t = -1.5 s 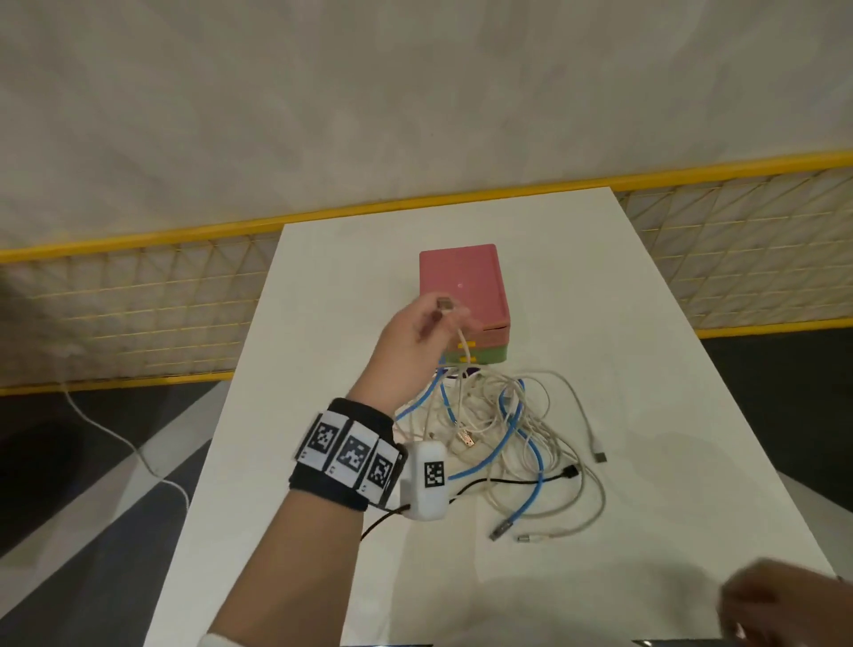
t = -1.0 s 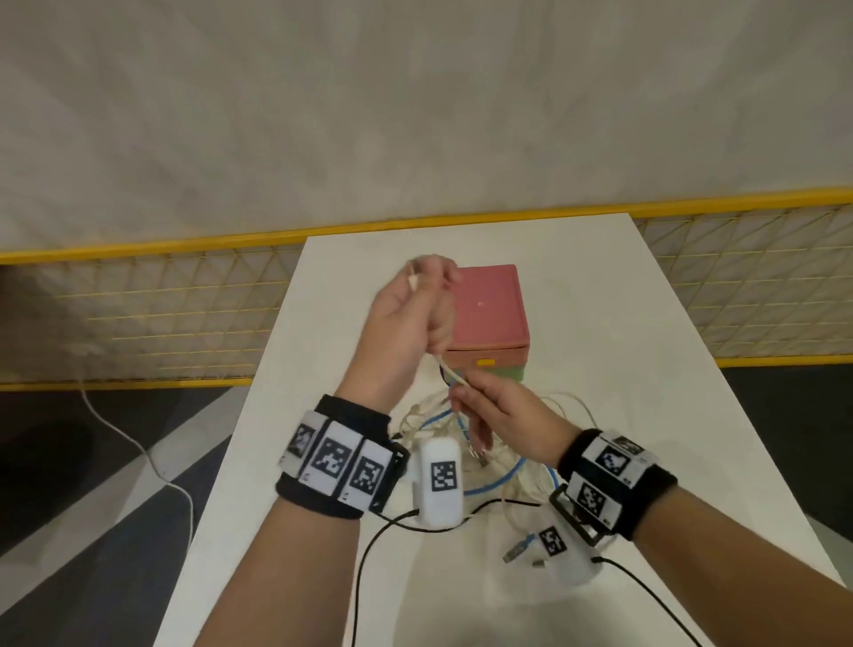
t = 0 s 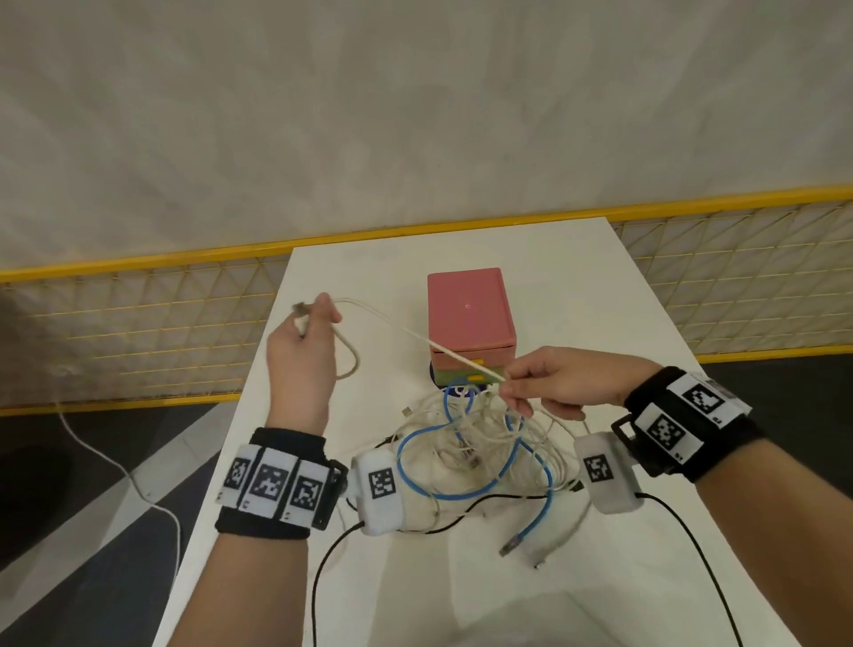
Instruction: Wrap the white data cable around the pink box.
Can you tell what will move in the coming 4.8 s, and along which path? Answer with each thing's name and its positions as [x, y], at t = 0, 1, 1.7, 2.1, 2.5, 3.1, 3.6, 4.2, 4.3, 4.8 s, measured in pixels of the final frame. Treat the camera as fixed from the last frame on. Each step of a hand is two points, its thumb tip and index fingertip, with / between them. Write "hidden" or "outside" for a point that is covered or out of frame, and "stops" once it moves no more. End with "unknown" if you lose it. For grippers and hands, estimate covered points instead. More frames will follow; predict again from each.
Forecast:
white data cable: [420, 336] [403, 279] [453, 327] [424, 310] [444, 288] [411, 287] [440, 281] [479, 510] [460, 524] outside
left hand: [322, 295]/[340, 327] [347, 252]/[349, 276] [458, 327]/[461, 316] [372, 274]/[360, 280] [394, 273]/[386, 292] [315, 259]/[324, 283] [355, 309]/[366, 339] [507, 443]/[523, 457] [501, 427]/[511, 426] [390, 393]/[409, 405]
right hand: [501, 387]/[517, 410] [535, 350]/[526, 353] [457, 333]/[449, 356] [492, 336]/[483, 357] [488, 325]/[481, 344] [497, 332]/[488, 334] [523, 336]/[509, 309] [495, 481]/[450, 443] [462, 533]/[427, 517] [516, 565]/[512, 593]

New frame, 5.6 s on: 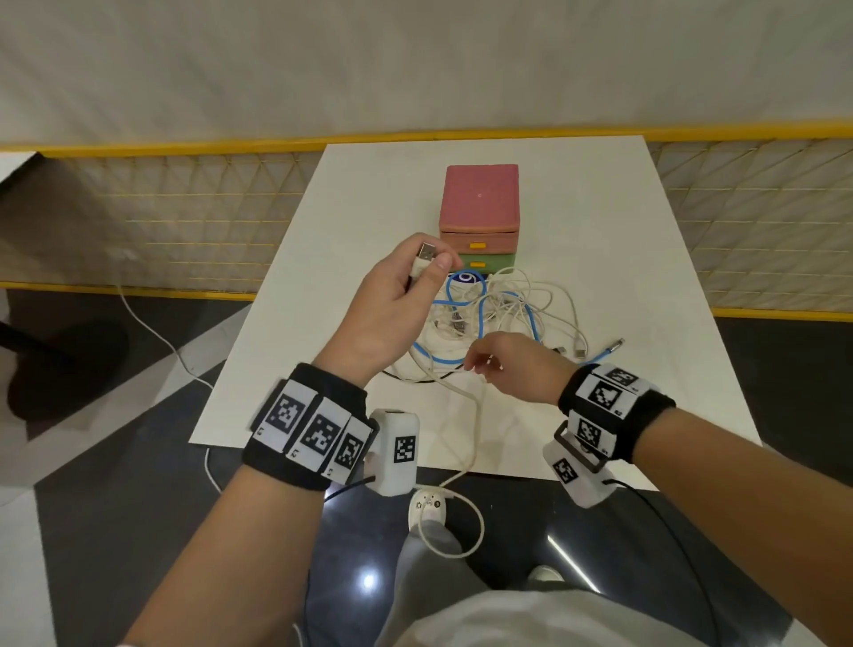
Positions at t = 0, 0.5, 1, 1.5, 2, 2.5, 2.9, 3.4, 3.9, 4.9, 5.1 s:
white data cable: [476, 427] [402, 387] [405, 351] [412, 402] [387, 358] [373, 373] [378, 383] [365, 378] [360, 366] [382, 374] [382, 391]
white data cable: hidden [448, 346] [444, 284] [443, 232] [444, 232] [441, 177] [454, 208] [457, 213] [476, 167] [497, 141] [507, 189]
left hand: [441, 253]/[452, 264] [409, 264]/[415, 259] [449, 237]/[456, 247] [440, 170]/[445, 209] [410, 99]/[418, 144] [397, 119]/[405, 155] [453, 179]/[442, 199] [470, 198]/[463, 205] [431, 143]/[430, 85] [456, 149]/[464, 132] [469, 185]/[474, 201]
right hand: [485, 364]/[466, 368] [458, 367]/[451, 363] [451, 261]/[443, 255] [451, 240]/[443, 253] [472, 256]/[471, 274] [473, 228]/[472, 249] [462, 220]/[456, 237] [472, 211]/[467, 228] [499, 226]/[493, 244] [485, 204]/[477, 220] [493, 312]/[473, 290]

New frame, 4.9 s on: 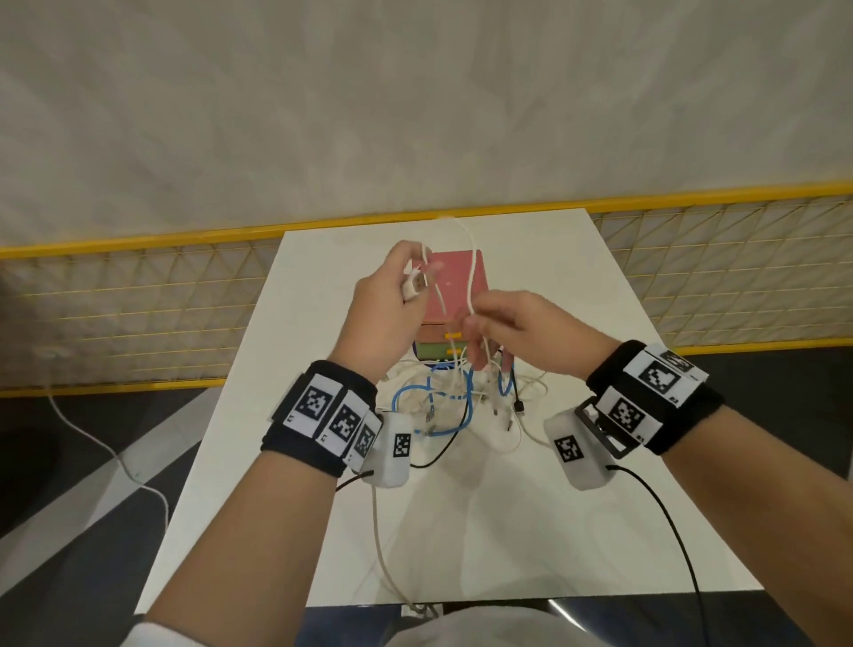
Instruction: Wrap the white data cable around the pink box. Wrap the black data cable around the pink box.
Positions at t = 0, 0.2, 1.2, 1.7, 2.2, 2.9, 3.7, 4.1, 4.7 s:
white data cable: [376, 527] [380, 557] [435, 549] [424, 569] [379, 507] [339, 461] [386, 520] [352, 523] [353, 543]
white data cable: [473, 260] [490, 309] [430, 536] [441, 539] [367, 492] [315, 590] [349, 542] [328, 532] [341, 551]
black data cable: [460, 427] [460, 427] [460, 427] [460, 427] [465, 397] [374, 383] [381, 342] [426, 299] [367, 283]
left hand: [432, 270]/[438, 252] [450, 307]/[457, 323] [452, 381]/[480, 406] [451, 398]/[453, 392] [345, 358]/[342, 392] [351, 338]/[352, 346] [365, 264]/[381, 273] [419, 294]/[413, 308] [421, 288]/[414, 286]
right hand: [467, 321]/[462, 338] [491, 436]/[465, 412] [462, 595]/[459, 613] [497, 535]/[451, 529] [402, 440]/[397, 448] [382, 391]/[379, 386] [390, 357]/[387, 381] [418, 298]/[413, 315] [434, 291]/[426, 311]

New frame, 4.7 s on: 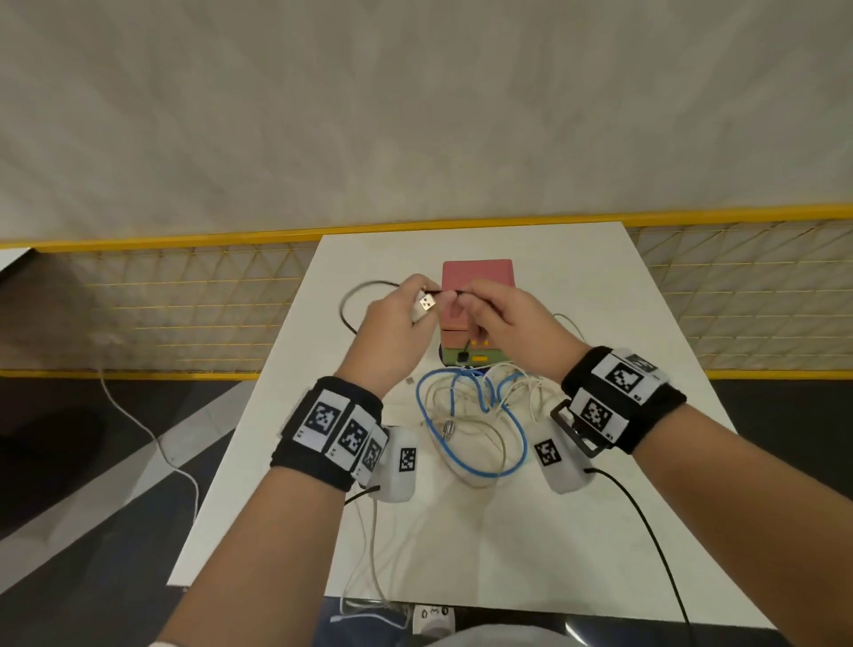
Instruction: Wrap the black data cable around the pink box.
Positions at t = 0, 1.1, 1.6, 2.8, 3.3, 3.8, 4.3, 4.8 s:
white data cable: [373, 534] [442, 543] [401, 535] [485, 460] [494, 556] [442, 546] [437, 535] [414, 527]
white data cable: [361, 540] [439, 534] [394, 521] [481, 452] hidden hidden hidden hidden
black data cable: [400, 285] [485, 642] [436, 581] [514, 466] [502, 442] [468, 542] [461, 538] [431, 528]
white data cable: hidden hidden [499, 479] [542, 361] [494, 351] [537, 327] [528, 308] [491, 248]
left hand: [451, 293]/[444, 291] [456, 375]/[452, 431] [390, 355]/[399, 399] [534, 338]/[537, 323] [485, 278]/[491, 313] [526, 334]/[511, 362] [522, 308]/[508, 331] [447, 281]/[423, 222]
right hand: [464, 296]/[455, 315] [434, 559]/[434, 576] [511, 474]/[496, 478] [537, 358]/[530, 375] [512, 371]/[509, 396] [532, 328]/[547, 338] [522, 306]/[528, 320] [537, 267]/[523, 274]

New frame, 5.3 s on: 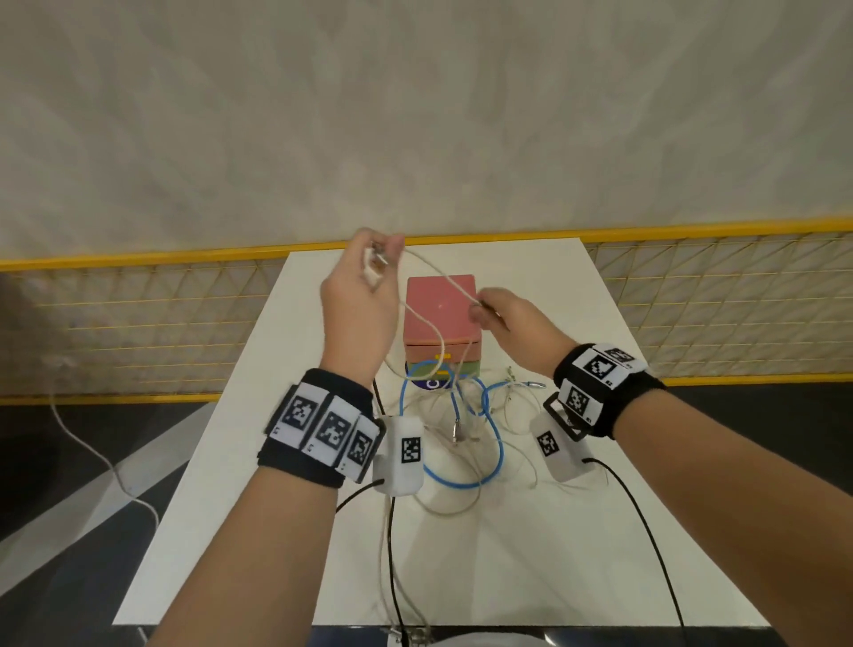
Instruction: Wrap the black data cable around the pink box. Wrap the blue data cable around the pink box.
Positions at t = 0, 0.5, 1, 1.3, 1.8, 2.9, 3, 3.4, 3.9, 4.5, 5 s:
white data cable: [385, 534] [381, 546] [368, 547] [379, 534] [374, 547] [414, 565] [419, 592] [414, 555] [384, 547] [355, 495] [395, 447]
white data cable: hidden hidden hidden hidden hidden [410, 559] [413, 582] [409, 547] [379, 540] [351, 489] hidden
black data cable: [391, 527] [391, 539] [374, 540] [387, 527] [384, 547] [419, 564] [427, 590] [421, 554] [390, 550] [358, 498] [401, 562]
white data cable: [440, 272] [448, 295] [435, 290] [451, 285] [452, 287] [424, 578] [444, 606] [427, 568] [449, 615] [402, 554] [436, 548]
blue data cable: [473, 484] [473, 484] [473, 484] [473, 484] [473, 484] [473, 484] [473, 484] [473, 484] [473, 484] [446, 478] [453, 478]
left hand: [399, 236]/[398, 255] [430, 292]/[435, 293] [381, 258]/[377, 231] [424, 280]/[420, 282] [428, 294]/[415, 306] [439, 414]/[472, 416] [429, 412]/[462, 415] [410, 398]/[433, 398] [377, 389]/[382, 422] [359, 357]/[356, 391] [432, 323]/[435, 331]
right hand: [473, 309]/[476, 324] [450, 297]/[433, 285] [465, 287]/[448, 290] [445, 286]/[437, 283] [470, 305]/[471, 315] [442, 605]/[441, 610] [452, 625]/[437, 589] [441, 594]/[445, 601] [466, 433]/[453, 440] [444, 417]/[442, 417] [432, 338]/[440, 316]

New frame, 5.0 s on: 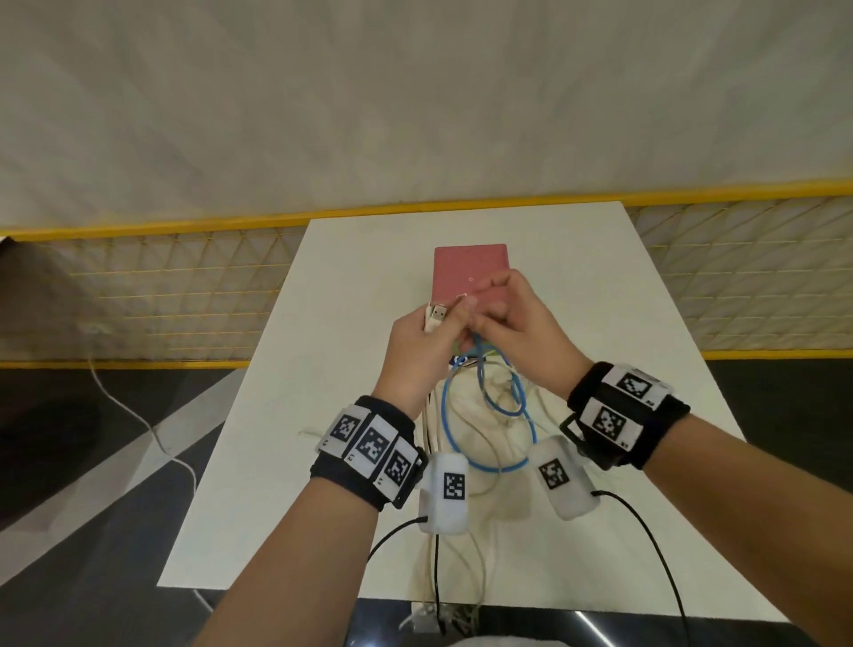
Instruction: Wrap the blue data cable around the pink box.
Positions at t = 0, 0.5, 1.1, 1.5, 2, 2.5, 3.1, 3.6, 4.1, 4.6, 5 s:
white data cable: [429, 434] [426, 415] [400, 528] [388, 518] [386, 518] [399, 530] [398, 525] [398, 574] [427, 594] [469, 565] [460, 519]
white data cable: hidden hidden hidden hidden hidden hidden hidden hidden hidden [467, 558] [453, 510]
black data cable: [437, 554] [435, 536] [408, 528] [397, 512] [397, 518] [410, 524] [407, 523] [411, 579] [437, 597] outside [491, 544]
white data cable: [473, 540] [471, 530] [483, 521] [447, 525] [440, 528] [467, 533] [481, 522] [483, 577] [478, 573] [473, 570] [467, 529]
blue data cable: [490, 468] [491, 442] [489, 440] [503, 370] [472, 280] [465, 268] [469, 268] [461, 287] [526, 618] [476, 559] [480, 537]
left hand: [468, 302]/[471, 311] [455, 270]/[459, 302] [472, 290]/[466, 297] [384, 237]/[380, 232] [376, 226]/[372, 252] [474, 268]/[457, 267] [467, 274]/[449, 273] [436, 281]/[418, 291] [488, 480]/[523, 428] [526, 444]/[545, 432] [469, 393]/[482, 393]
right hand: [468, 318]/[477, 294] [457, 344]/[452, 355] [479, 271]/[485, 297] [503, 306]/[507, 330] [506, 299]/[509, 318] [474, 271]/[463, 280] [480, 270]/[461, 271] [485, 374]/[481, 387] [504, 619]/[577, 620] [463, 572]/[466, 582] [512, 579]/[506, 572]

